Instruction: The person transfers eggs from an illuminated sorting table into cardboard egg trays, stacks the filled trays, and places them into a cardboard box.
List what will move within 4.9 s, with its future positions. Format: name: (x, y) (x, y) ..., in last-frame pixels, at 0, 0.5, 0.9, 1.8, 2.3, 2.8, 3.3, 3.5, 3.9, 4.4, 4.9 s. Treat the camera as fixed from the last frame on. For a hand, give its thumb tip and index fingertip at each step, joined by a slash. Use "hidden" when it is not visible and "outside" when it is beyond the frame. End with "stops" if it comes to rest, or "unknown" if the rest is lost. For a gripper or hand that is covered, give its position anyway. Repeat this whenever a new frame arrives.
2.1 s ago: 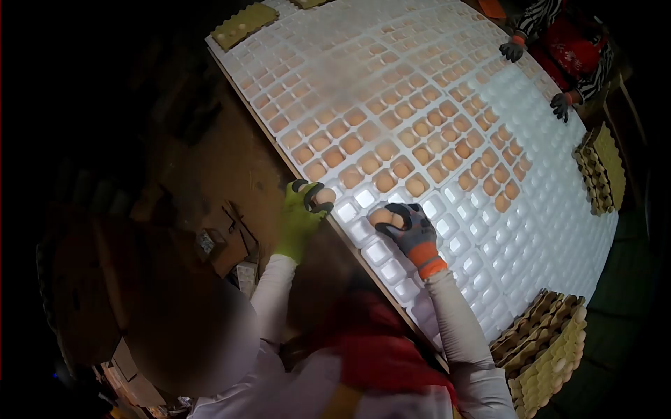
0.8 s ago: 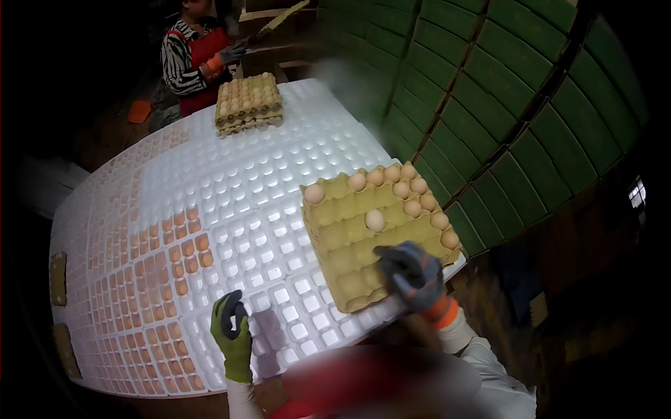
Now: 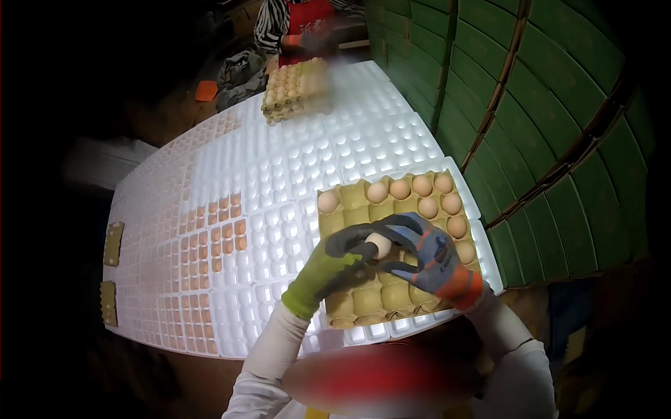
white egg: (379, 246) (369, 235) (393, 227) (434, 238) hidden hidden hidden (486, 195) (503, 210) (268, 318) hidden
pale egg: (328, 201) (328, 201) (324, 200) hidden hidden hidden hidden (329, 223) stops
handful of brown eggs: hidden hidden hidden (372, 188) (371, 188) (388, 180) (404, 173) (353, 202) (256, 256) (204, 285) hidden
handful of brown eggs: hidden hidden hidden hidden (401, 185) (472, 175) (451, 174) (471, 173) (494, 180) (242, 305) (235, 261)
left hand: (367, 252)/(376, 237) (334, 224)/(313, 180) (328, 215)/(318, 185) (361, 214)/(358, 180) (366, 192)/(368, 170) (423, 195)/(422, 183) (418, 181)/(420, 162) (432, 211)/(430, 197) (404, 204)/(404, 199) (209, 287)/(200, 279) (231, 273)/(223, 262)
right hand: (389, 262)/(385, 224) (363, 254)/(356, 217) (388, 237)/(384, 209) (414, 243)/(420, 222) (403, 197)/(404, 173) (462, 184)/(465, 164) (458, 172)/(453, 167) (480, 166)/(467, 167) (492, 188)/(478, 186) (239, 299)/(245, 300) (231, 254)/(231, 246)

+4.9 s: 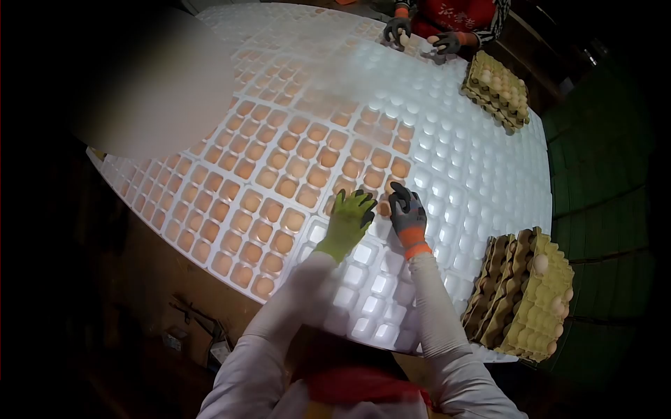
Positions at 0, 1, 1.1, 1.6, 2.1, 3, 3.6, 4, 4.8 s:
yellow-green cardboard egg tray: (541, 297) (541, 297) (541, 297) (541, 297) (541, 297) (541, 297) (541, 297) (541, 297) (386, 197)
pale egg: (541, 264) (541, 264) (541, 264) (541, 264) (541, 264) (541, 264) (541, 264) (541, 264) (304, 145)
handful of brown eggs: hidden (565, 348) (577, 349) (582, 324) (575, 329) (344, 244) hidden hidden hidden
handful of brown eggs: hidden (563, 309) (563, 311) (570, 316) (513, 303) (319, 238) hidden hidden hidden
left hand: (368, 216)/(371, 197) (558, 314)/(569, 300) (559, 320)/(564, 307) (569, 326)/(572, 311) (563, 296)/(571, 279) (324, 251)/(317, 233) (352, 273)/(356, 250) (446, 301)/(457, 279) (302, 241)/(293, 212)
right hand: (391, 197)/(391, 185) (567, 350)/(567, 343) (579, 347)/(579, 337) (574, 328)/(589, 308) (573, 332)/(577, 321) (349, 259)/(355, 234) (356, 279)/(357, 262) (561, 341)/(575, 329) (528, 300)/(523, 282)

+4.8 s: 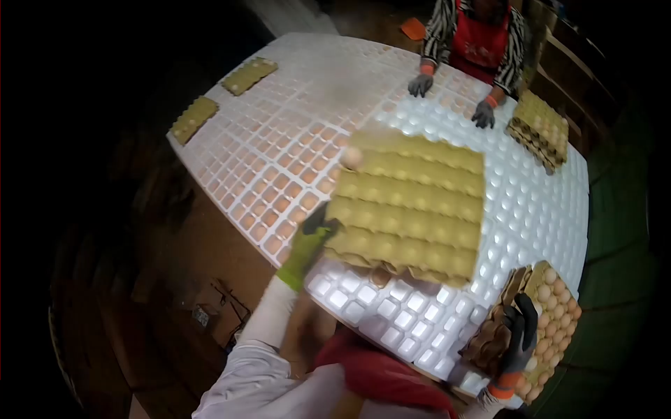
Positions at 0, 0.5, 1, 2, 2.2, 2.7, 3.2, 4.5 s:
yellow-green cardboard egg tray: (409, 207) (324, 174) stops
handful of brown eggs: hidden hidden (510, 369) (518, 333) (538, 323) (435, 294) (326, 270) hidden
handful of brown eggs: hidden hidden (527, 383) (554, 361) (546, 337) (522, 352) (359, 271) hidden
left hand: (335, 223)/(335, 205) (268, 170)/(267, 159) (491, 364)/(513, 351) (518, 340)/(525, 314) (526, 338)/(545, 319) (441, 306)/(435, 277) (330, 284)/(328, 268) (514, 392)/(532, 379)
right hand: (521, 316)/(520, 300) (403, 333)/(408, 320) (514, 391)/(533, 378) (561, 358)/(560, 342) (537, 350)/(548, 335) (524, 363)/(536, 340) (356, 288)/(357, 267) (531, 409)/(549, 391)

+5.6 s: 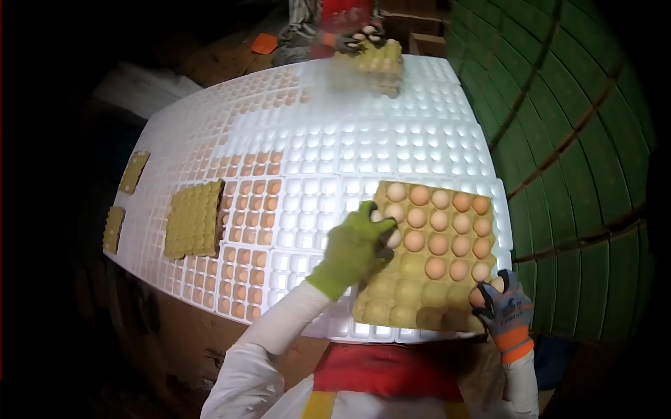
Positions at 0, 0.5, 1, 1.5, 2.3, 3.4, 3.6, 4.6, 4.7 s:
handful of eggs: (386, 227) (322, 206) hidden hidden hidden hidden hidden hidden hidden
handful of brown eggs: (485, 292) (395, 242) (310, 153) hidden hidden hidden hidden hidden hidden
handful of brown eggs: hidden hidden hidden hidden (394, 191) (373, 176) (400, 192) (344, 151) (346, 153)
handful of brown eggs: hidden hidden hidden hidden (436, 266) (417, 217) (418, 215) (370, 149) (380, 150)
left hand: (388, 250)/(395, 224) (327, 215)/(324, 195) (291, 153)/(288, 150) (312, 161)/(310, 146) (392, 230)/(403, 205) (384, 189)/(387, 163) (396, 204)/(397, 186) (348, 156)/(344, 149) (350, 159)/(349, 150)
right hand: (477, 313)/(484, 287) (397, 265)/(390, 232) (309, 156)/(313, 146) (321, 160)/(317, 152) (433, 281)/(442, 257) (418, 235)/(423, 213) (418, 234)/(421, 215) (370, 150)/(373, 143) (377, 152)/(376, 145)

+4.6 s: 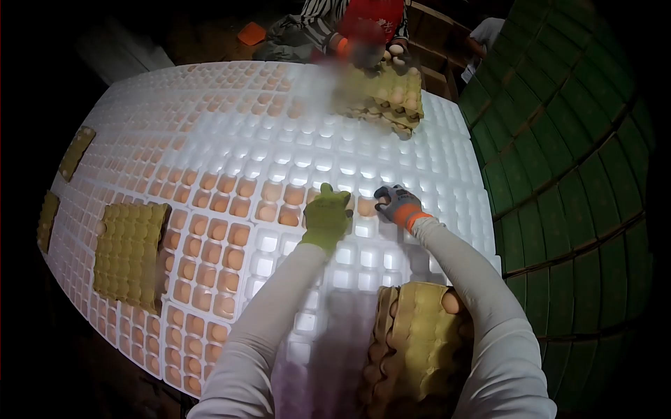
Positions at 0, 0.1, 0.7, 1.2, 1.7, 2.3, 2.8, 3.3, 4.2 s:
handful of brown eggs: hidden hidden (454, 300) (454, 300) (460, 286) (496, 308) (370, 273) (272, 235) (291, 246)
handful of brown eggs: hidden hidden hidden hidden (512, 308) (519, 300) (512, 303) (356, 278) (313, 257)
left hand: (350, 214)/(346, 202) (354, 220)/(353, 207) (373, 233)/(383, 210) (404, 263)/(410, 244) (484, 306)/(481, 282) (515, 320)/(515, 304) (498, 319)/(498, 303) (278, 244)/(266, 234) (300, 274)/(305, 255)
right hand: (375, 207)/(378, 196) (383, 211)/(381, 200) (449, 173)/(443, 169) (488, 340)/(496, 325) (508, 314)/(513, 291) (509, 310)/(512, 287) (508, 317)/(511, 295) (356, 296)/(352, 263) (320, 249)/(320, 239)

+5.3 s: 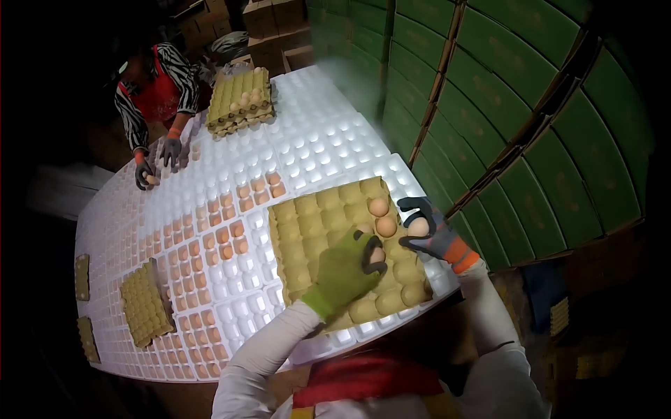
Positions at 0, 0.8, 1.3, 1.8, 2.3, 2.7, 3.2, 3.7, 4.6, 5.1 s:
yellow-green cardboard egg tray: (346, 251) (346, 251) (346, 251) (346, 251) (346, 251) (349, 241) (201, 311) (175, 377) (176, 352) (179, 353)
handful of brown eggs: (373, 252) (256, 261) hidden hidden hidden hidden hidden hidden hidden hidden
handful of brown eggs: (418, 227) (383, 202) (229, 268) hidden hidden hidden hidden hidden hidden hidden
left hand: (381, 268)/(376, 243) (268, 264)/(249, 246) (222, 282)/(214, 271) (216, 288)/(207, 276) (232, 292)/(222, 279) (314, 288)/(280, 265) (170, 335)/(172, 321) (150, 386)/(149, 383) (152, 369)/(152, 366) (157, 374)/(156, 370)
right hand: (401, 243)/(402, 208) (389, 211)/(383, 190) (230, 269)/(229, 258) (228, 289)/(222, 275) (253, 273)/(246, 251) (429, 234)/(437, 226) (270, 324)/(268, 310) (214, 392)/(215, 380) (150, 285)/(152, 276) (251, 191)/(267, 166)

